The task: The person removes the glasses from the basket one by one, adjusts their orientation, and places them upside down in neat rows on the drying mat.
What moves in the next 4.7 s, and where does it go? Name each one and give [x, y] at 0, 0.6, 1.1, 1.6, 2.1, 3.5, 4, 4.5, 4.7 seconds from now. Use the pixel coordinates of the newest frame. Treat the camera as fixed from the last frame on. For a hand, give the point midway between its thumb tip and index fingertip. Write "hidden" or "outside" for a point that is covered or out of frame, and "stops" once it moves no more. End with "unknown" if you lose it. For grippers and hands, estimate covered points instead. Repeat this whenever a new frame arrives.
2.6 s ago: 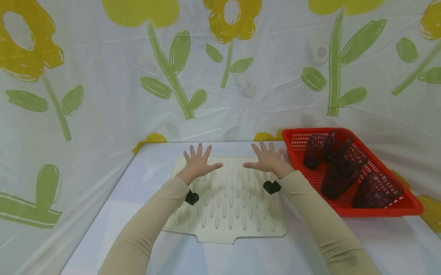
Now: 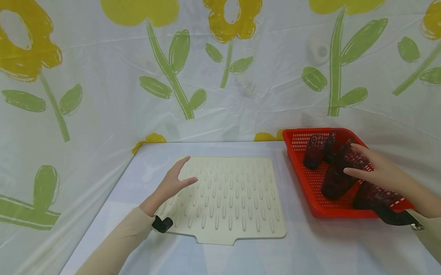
translucent blue-gray glass: [373, 196] [373, 196] [373, 196] [373, 196] [375, 189] hidden [378, 155] [349, 146] [334, 144]
left hand: [192, 168] [186, 174] [185, 179] [185, 180] [185, 180] [198, 172] [202, 171] [209, 169] [212, 168]
right hand: [349, 157] [367, 167] [383, 174] [390, 179] [384, 182] unknown

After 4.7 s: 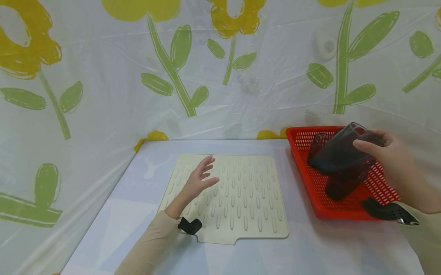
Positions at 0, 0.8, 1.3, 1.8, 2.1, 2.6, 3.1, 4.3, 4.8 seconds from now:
translucent blue-gray glass: [342, 149] [300, 151] [281, 157] [265, 161] [260, 160] [253, 157] [246, 153] [243, 155] [246, 159]
left hand: [213, 167] [225, 166] [229, 167] [233, 167] [236, 167] [240, 167] [236, 163] [227, 158] [226, 157]
right hand: [358, 138] [312, 137] [294, 143] [279, 146] [274, 147] [267, 146] [261, 142] [262, 150] [264, 156]

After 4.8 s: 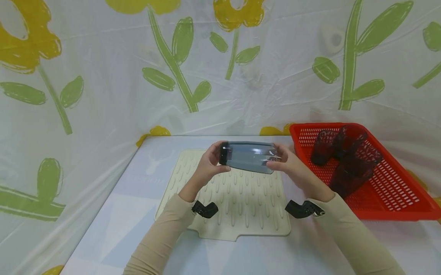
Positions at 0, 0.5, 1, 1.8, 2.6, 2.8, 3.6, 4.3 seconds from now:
translucent blue-gray glass: [248, 157] [247, 158] [244, 160] [240, 155] [223, 149] [217, 148] [204, 146] [198, 145]
left hand: [227, 154] [228, 149] [232, 147] [234, 142] [219, 137] [213, 136] [199, 135] [193, 134]
right hand: [266, 154] [261, 165] [253, 172] [252, 168] [272, 161] [279, 159] [308, 156] [337, 158]

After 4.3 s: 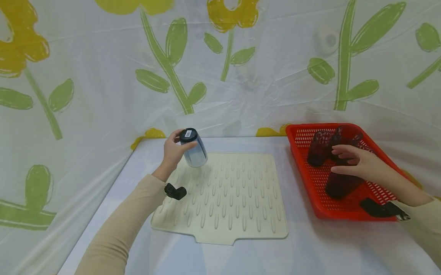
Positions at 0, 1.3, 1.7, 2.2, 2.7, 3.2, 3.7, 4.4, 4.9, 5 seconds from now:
translucent blue-gray glass: [193, 147] [184, 150] stops
left hand: [188, 136] [179, 139] [178, 139] [179, 141] [178, 143] [174, 144] [173, 148] [172, 149] stops
right hand: [333, 160] [363, 163] [361, 165] [360, 166] [360, 167] [357, 167] [354, 171] [345, 172] [341, 172] [340, 170]

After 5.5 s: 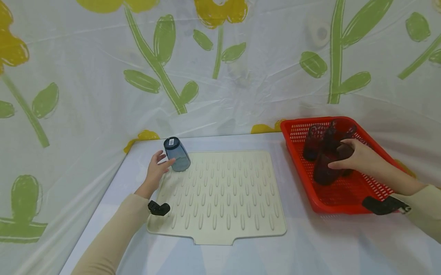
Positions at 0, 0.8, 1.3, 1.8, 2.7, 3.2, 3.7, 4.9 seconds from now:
translucent blue-gray glass: [332, 163] [333, 150] [329, 144] [320, 141] [287, 144] [275, 148] [265, 151] [254, 152]
left hand: [165, 154] [167, 156] [164, 159] [173, 154] [215, 157] [234, 160] [245, 165] [242, 164]
right hand: [337, 153] [340, 138] [337, 132] [329, 128] [298, 130] [289, 133] [278, 136] [272, 140]

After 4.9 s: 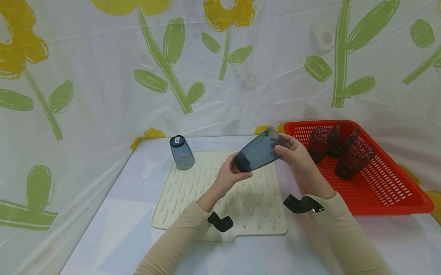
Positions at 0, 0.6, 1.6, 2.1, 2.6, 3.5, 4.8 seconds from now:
translucent blue-gray glass: [258, 151] [256, 156] [255, 162] [253, 163] [251, 166] [246, 164] [230, 153]
left hand: [246, 163] [240, 163] [235, 154] [239, 151] [242, 152] [245, 148] [229, 139]
right hand: [276, 140] [276, 151] [272, 165] [266, 172] [258, 178] [251, 177] [288, 157]

